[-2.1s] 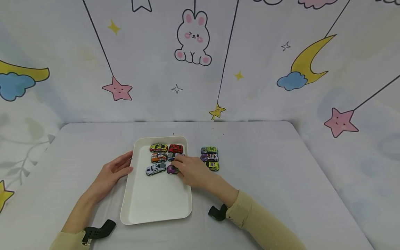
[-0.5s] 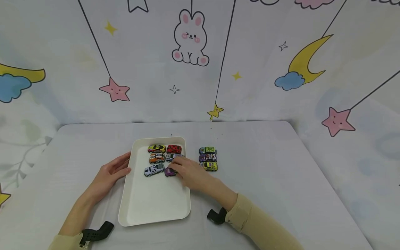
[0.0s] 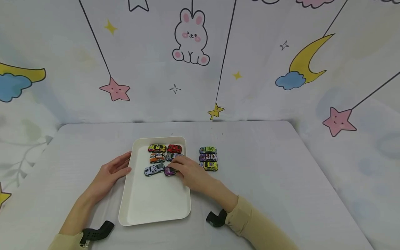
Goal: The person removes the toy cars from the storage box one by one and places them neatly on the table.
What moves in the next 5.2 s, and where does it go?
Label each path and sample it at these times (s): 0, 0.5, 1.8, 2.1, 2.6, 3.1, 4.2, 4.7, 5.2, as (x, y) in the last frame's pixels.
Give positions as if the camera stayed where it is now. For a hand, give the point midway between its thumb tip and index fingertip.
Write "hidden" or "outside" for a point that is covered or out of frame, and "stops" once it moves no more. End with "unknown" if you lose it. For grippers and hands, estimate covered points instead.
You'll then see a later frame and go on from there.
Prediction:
purple toy car with green markings: (171, 171) (169, 172) (222, 152) (225, 150) stops
right hand: (173, 171) (171, 172) (227, 152) stops

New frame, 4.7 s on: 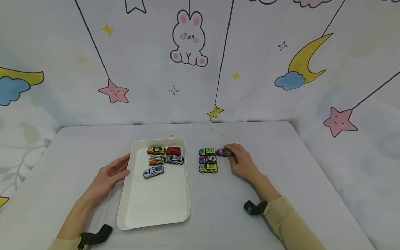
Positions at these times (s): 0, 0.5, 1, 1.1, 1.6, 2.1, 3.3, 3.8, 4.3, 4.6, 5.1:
right hand: (228, 152) (228, 151) (225, 148) (221, 148) (196, 158) (176, 165) (175, 159) stops

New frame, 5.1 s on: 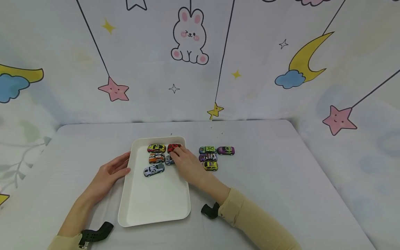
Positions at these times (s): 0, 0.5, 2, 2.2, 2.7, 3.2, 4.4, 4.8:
silver toy car with dark windows: (170, 160) (170, 158) (180, 157) (188, 155) (207, 155) (222, 155) (225, 158) (225, 157)
right hand: (174, 157) (173, 157) (186, 155) (194, 155) (213, 154) (228, 155) (230, 158) (230, 157)

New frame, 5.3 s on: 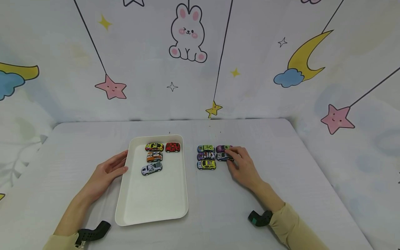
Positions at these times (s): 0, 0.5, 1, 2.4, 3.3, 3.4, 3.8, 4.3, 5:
white and blue toy car: (152, 168) (152, 168) (152, 168) (149, 169) (156, 173) (157, 176) (159, 177) (160, 177) (178, 164)
right hand: (228, 157) (227, 156) (213, 155) (150, 168) (161, 173) (162, 175) (165, 177) (164, 176) (182, 166)

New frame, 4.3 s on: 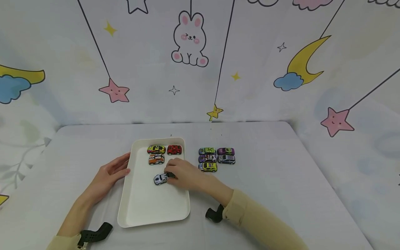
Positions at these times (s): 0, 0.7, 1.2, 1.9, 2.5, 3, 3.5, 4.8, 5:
white and blue toy car: (162, 178) (180, 166) (200, 166) (220, 165) (227, 166) (228, 167) (228, 166) hidden hidden
right hand: (166, 178) (184, 168) (204, 167) (224, 167) (231, 168) (231, 168) (232, 168) (205, 162) (196, 162)

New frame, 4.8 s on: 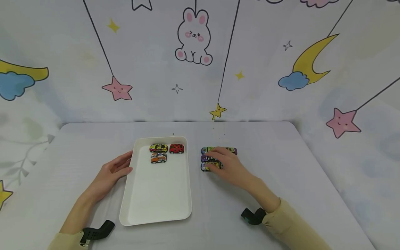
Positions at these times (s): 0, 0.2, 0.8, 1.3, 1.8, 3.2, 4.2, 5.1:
red toy car: (177, 149) (177, 149) (177, 149) (174, 149) (174, 149) (176, 149) (211, 149) (238, 148)
right hand: (208, 161) (199, 162) (176, 153) (174, 150) (175, 149) (177, 149) (214, 150) (242, 148)

